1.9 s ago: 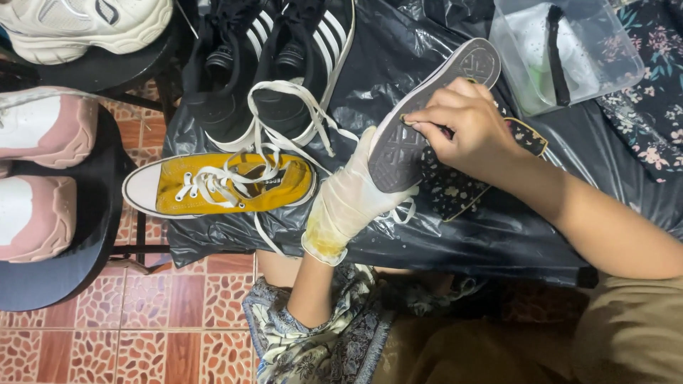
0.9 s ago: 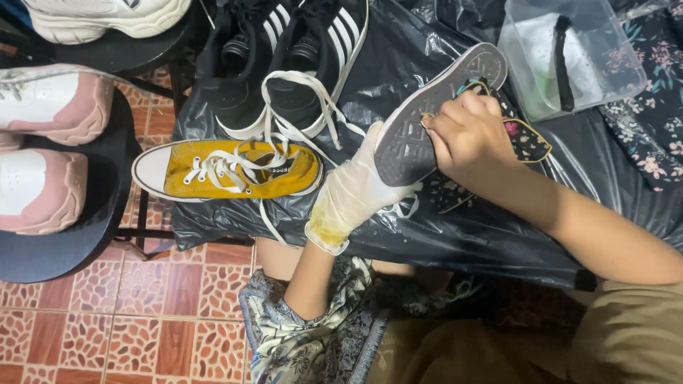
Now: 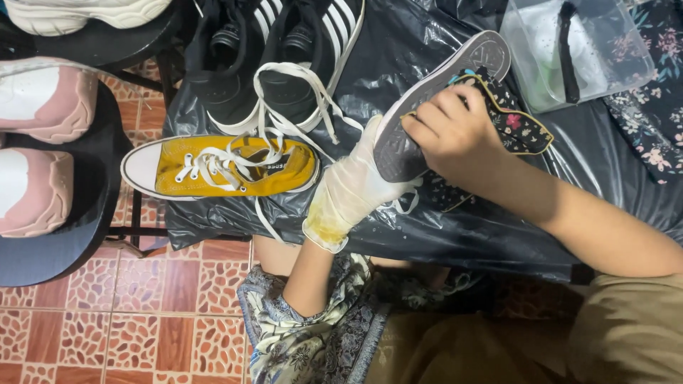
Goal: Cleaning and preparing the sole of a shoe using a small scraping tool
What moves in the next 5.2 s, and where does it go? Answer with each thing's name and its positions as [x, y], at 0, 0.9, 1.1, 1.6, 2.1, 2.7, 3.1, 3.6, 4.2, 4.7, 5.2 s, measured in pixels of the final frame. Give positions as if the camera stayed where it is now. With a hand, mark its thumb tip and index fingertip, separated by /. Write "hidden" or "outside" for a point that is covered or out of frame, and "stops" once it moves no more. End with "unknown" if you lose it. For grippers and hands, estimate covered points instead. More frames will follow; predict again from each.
small thin scraping tool: [411, 115] [405, 128] [409, 118] [412, 113] [414, 112] [417, 109] [404, 139] [401, 141] [396, 153] [434, 106] [409, 151]
right hand: [423, 115]/[402, 117] [409, 120]/[407, 123] [417, 113]/[410, 112] [412, 111]/[405, 106] [409, 106]/[405, 111] [423, 107]/[411, 110] [413, 133]/[406, 137] [409, 126]/[398, 132] [394, 141]/[389, 143] [443, 98]/[432, 88] [410, 142]/[405, 142]

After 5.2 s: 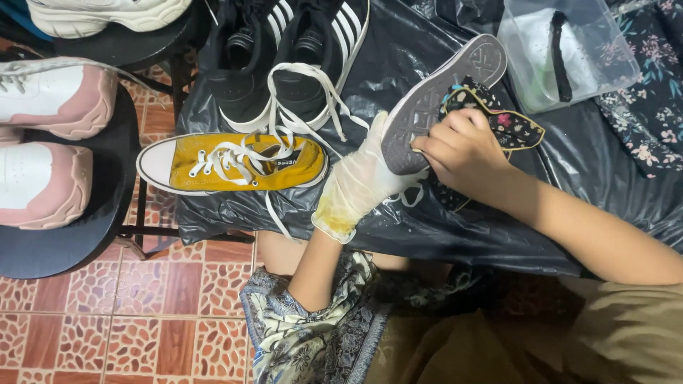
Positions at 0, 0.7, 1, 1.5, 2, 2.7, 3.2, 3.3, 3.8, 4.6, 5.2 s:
small thin scraping tool: [417, 149] [419, 139] [422, 141] [419, 150] [430, 133] [432, 146] [443, 149] [442, 148] [429, 151] [445, 141] [460, 131]
left hand: [420, 179]/[384, 112] [422, 178]/[391, 116] [424, 174]/[390, 114] [417, 181]/[388, 111] [425, 173]/[389, 111] [421, 180]/[381, 107] [425, 168]/[389, 105] [425, 166]/[400, 108] [428, 180]/[385, 112] [434, 178]/[386, 107] [430, 174]/[387, 107]
right hand: [418, 141]/[413, 141] [424, 134]/[417, 138] [419, 139]/[421, 138] [420, 132]/[423, 144] [438, 118]/[433, 130] [438, 136]/[438, 144] [443, 148]/[443, 145] [439, 143]/[436, 143] [439, 142]/[426, 143] [444, 140]/[443, 133] [460, 131]/[458, 127]

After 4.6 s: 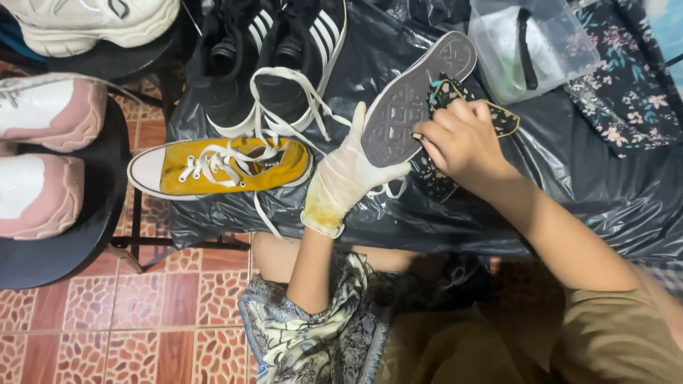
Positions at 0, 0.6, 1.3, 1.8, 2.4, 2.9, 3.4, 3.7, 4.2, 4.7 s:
small thin scraping tool: [419, 137] [435, 126] [413, 108] [404, 127] [418, 117] [409, 117] [416, 119] [418, 102] [414, 102] [413, 97]
right hand: [419, 136]/[418, 129] [434, 127]/[432, 123] [410, 116]/[419, 117] [400, 133]/[407, 126] [415, 126]/[416, 118] [410, 121]/[413, 119] [414, 121]/[419, 120] [419, 107]/[419, 104] [419, 103]/[412, 99] [414, 92]/[414, 92]

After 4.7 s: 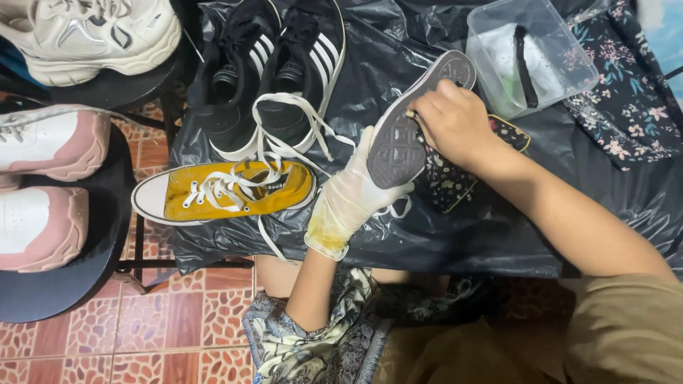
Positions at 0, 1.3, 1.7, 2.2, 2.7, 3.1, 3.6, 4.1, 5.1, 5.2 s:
small thin scraping tool: [412, 114] [427, 122] [421, 115] [430, 121] [431, 125] [430, 124] [426, 122] [431, 118] [418, 128] [422, 133]
right hand: [412, 110]/[413, 109] [433, 125]/[426, 117] [423, 111]/[420, 105] [427, 127]/[419, 120] [430, 127]/[426, 121] [433, 126]/[427, 119] [429, 125]/[425, 119] [435, 125]/[431, 120] [422, 132]/[417, 127] [425, 135]/[425, 132]

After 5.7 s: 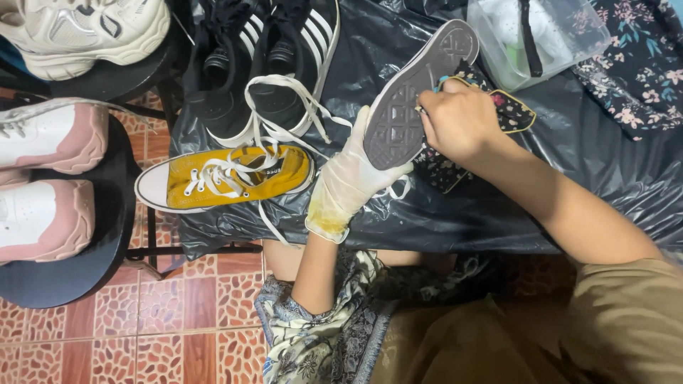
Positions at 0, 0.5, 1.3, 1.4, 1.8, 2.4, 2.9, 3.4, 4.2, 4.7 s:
small thin scraping tool: [420, 109] [429, 111] [422, 93] [410, 110] [405, 111] [463, 87] [440, 108] [428, 105] [438, 65] [439, 74]
right hand: [425, 115]/[434, 113] [434, 114]/[431, 108] [428, 89]/[428, 85] [417, 108]/[408, 101] [418, 114]/[404, 100] [464, 92]/[467, 81] [442, 112]/[439, 108] [432, 108]/[430, 104] [445, 72]/[437, 60] [442, 79]/[437, 68]

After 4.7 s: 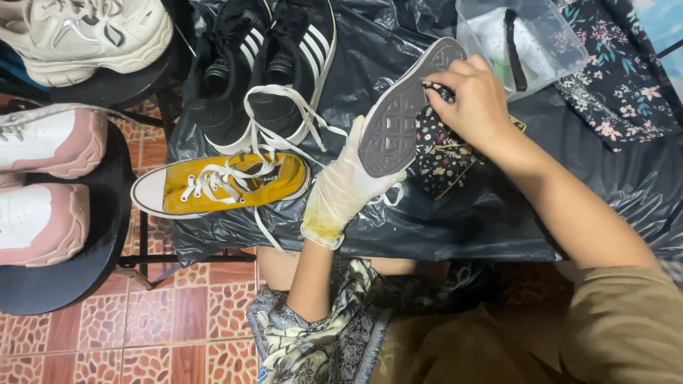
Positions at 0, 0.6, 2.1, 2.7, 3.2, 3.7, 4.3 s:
sneaker with gray sole: [408, 105] [408, 106] [407, 146] [401, 156] [404, 158] [408, 156] [409, 155]
small thin scraping tool: [430, 86] [426, 89] [437, 134] [434, 135] [463, 139] [433, 141] [430, 147]
left hand: [401, 178]/[356, 118] [404, 179]/[355, 120] [419, 169]/[381, 117] [422, 180]/[388, 121] [425, 181]/[394, 120] [412, 161]/[400, 117] [422, 180]/[405, 121]
right hand: [433, 92]/[429, 81] [432, 94]/[427, 81] [439, 133]/[440, 134] [431, 130]/[430, 131] [467, 137]/[458, 137] [423, 141]/[422, 138] [423, 142]/[432, 140]

